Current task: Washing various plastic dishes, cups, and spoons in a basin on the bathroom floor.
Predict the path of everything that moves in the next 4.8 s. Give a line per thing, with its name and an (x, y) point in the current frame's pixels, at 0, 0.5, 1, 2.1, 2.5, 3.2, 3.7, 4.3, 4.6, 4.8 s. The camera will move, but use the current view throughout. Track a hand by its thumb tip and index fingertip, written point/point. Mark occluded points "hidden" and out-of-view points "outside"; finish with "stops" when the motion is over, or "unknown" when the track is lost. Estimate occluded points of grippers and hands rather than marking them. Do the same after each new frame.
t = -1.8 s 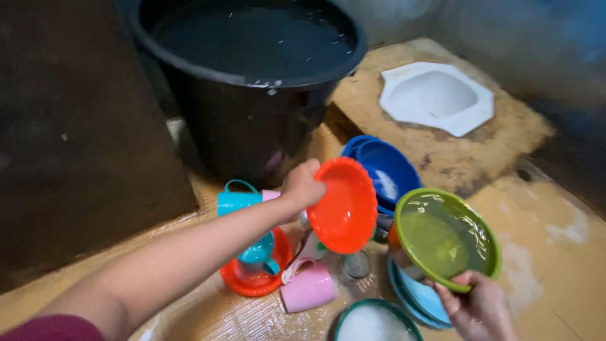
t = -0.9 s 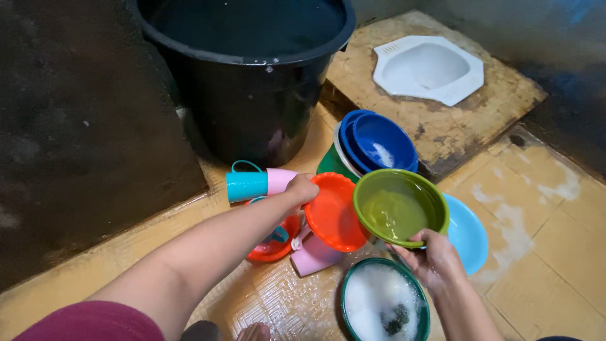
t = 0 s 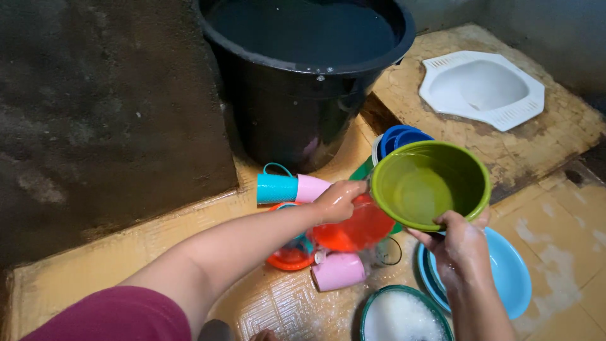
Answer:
orange scalloped plastic bowl: (355, 227) (366, 233) (366, 232) (377, 236) (371, 239) (367, 214) (368, 198) (341, 167) (407, 180) (475, 208)
lime green water dipper: (430, 186) (430, 190) (426, 197) (437, 188) (434, 173) (397, 143) (387, 16) (335, 6) (335, 6) hidden
left hand: (356, 203)/(367, 193) (360, 214)/(364, 214) (357, 214)/(364, 209) (368, 214)/(372, 209) (373, 213)/(371, 211) (375, 188)/(381, 176) (365, 196)/(376, 189) (358, 193)/(373, 182) (406, 187)/(427, 178) (462, 206)/(494, 198)
right hand: (437, 219)/(468, 194) (439, 219)/(476, 190) (437, 227)/(478, 196) (446, 213)/(497, 192) (422, 201)/(438, 192) (433, 147)/(425, 136) (399, 63)/(448, 26) (356, 82)/(356, 76) (446, 201)/(457, 185) (484, 261)/(499, 246)

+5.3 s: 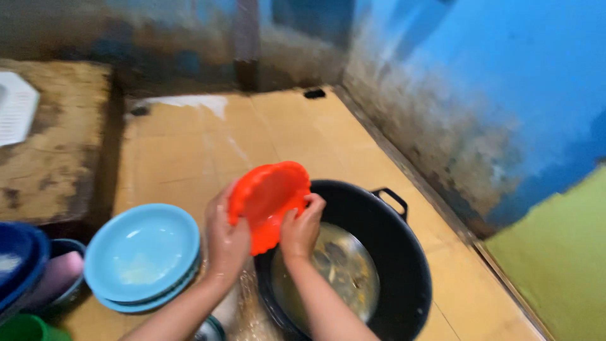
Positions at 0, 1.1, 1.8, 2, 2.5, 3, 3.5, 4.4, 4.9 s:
orange scalloped plastic bowl: (270, 205) outside outside outside stops
black two-handled basin: (343, 262) (352, 251) (356, 238) (352, 231) (348, 235) stops
clump of dark food scraps: (334, 254) (334, 254) (334, 254) (334, 254) (334, 254) (334, 254) hidden hidden (308, 259)
left hand: (236, 218)/(234, 182) outside/(214, 336) outside outside (322, 267)/(300, 248) (309, 252)/(295, 229) (305, 265)/(301, 249) (317, 270)/(309, 264) (266, 252)/(251, 239)
right hand: (295, 210)/(307, 196) (326, 337)/(305, 300) (305, 302)/(299, 291) (295, 303)/(295, 285) (305, 256)/(306, 243) (312, 259)/(301, 236) (333, 246)/(335, 237) (295, 297)/(295, 299) (307, 270)/(303, 266)

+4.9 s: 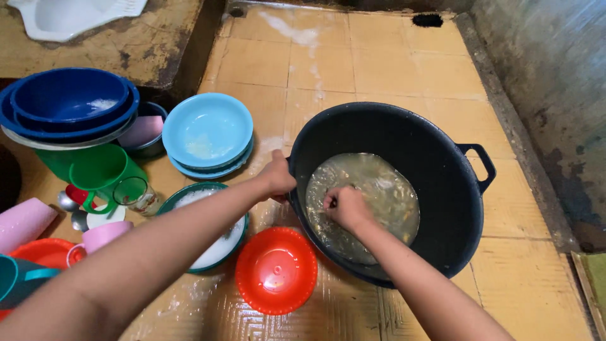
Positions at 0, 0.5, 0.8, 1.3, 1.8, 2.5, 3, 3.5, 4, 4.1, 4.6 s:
black two-handled basin: (385, 194) (382, 191) (380, 192) (381, 183) (378, 175) (378, 182) (378, 189) stops
clump of dark food scraps: (332, 202) (326, 205) (273, 260) (275, 246) stops
left hand: (294, 182)/(284, 165) (293, 156)/(287, 157) (290, 152)/(285, 155) (288, 151)/(281, 152) stops
right hand: (330, 213)/(327, 208) (314, 216)/(311, 210) (269, 272)/(265, 266) (314, 208)/(307, 217) (313, 186)/(320, 174) (365, 231)/(374, 221) (303, 202)/(305, 204) (304, 214)/(307, 218) (270, 271)/(271, 266) (271, 268)/(270, 257) (313, 198)/(319, 182)

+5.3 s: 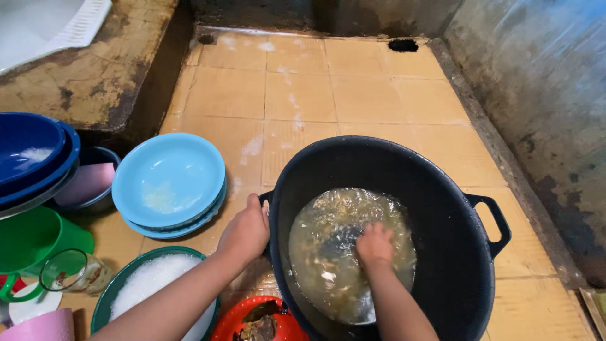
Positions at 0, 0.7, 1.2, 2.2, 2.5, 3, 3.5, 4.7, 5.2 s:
black two-handled basin: (381, 246) (379, 260) (377, 258) (377, 254) (380, 249) (379, 255) (379, 257) (374, 252) (377, 247)
right hand: (358, 236)/(365, 227) (298, 271)/(295, 267) (293, 276)/(292, 274) (361, 227)/(379, 228) (309, 230)/(318, 222) (347, 290)/(350, 282) (323, 317)/(318, 313) (276, 291)/(276, 283) (351, 239)/(356, 227)

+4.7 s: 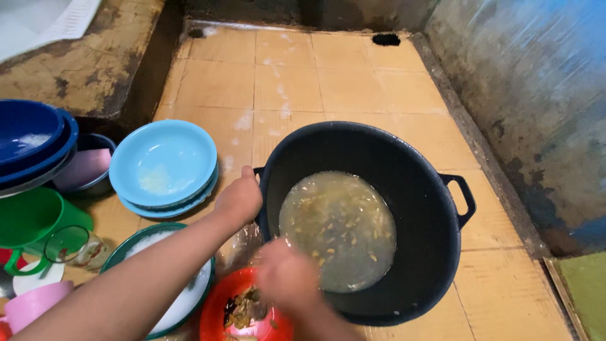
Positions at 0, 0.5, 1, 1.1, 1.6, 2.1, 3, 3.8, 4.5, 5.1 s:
black two-handled basin: (360, 223) (363, 219) (361, 221) (360, 222) (360, 226) (359, 225) (362, 206) (360, 218) stops
right hand: (272, 258)/(271, 251) (340, 219)/(344, 208) (309, 238)/(322, 232) (295, 235)/(301, 228) (279, 223)/(285, 232) (247, 280)/(248, 276) (334, 201)/(341, 198) (292, 256)/(294, 255) (229, 307)/(229, 300) (358, 232)/(366, 232)

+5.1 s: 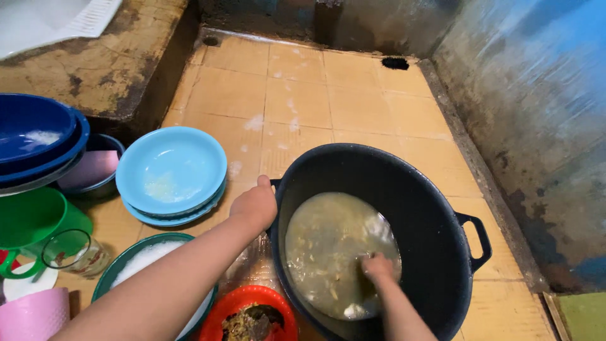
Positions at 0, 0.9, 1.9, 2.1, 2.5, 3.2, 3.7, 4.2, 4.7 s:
black two-handled basin: (371, 246) (374, 247) (374, 242) (375, 240) (374, 241) (363, 252) (359, 248) (359, 235) (368, 233)
right hand: (363, 253)/(370, 253) (297, 275)/(299, 268) (345, 237)/(355, 234) (324, 238)/(330, 233) (296, 268)/(299, 266) (311, 307)/(320, 316) (280, 308)/(270, 315) (328, 239)/(329, 227) (324, 227)/(338, 219)

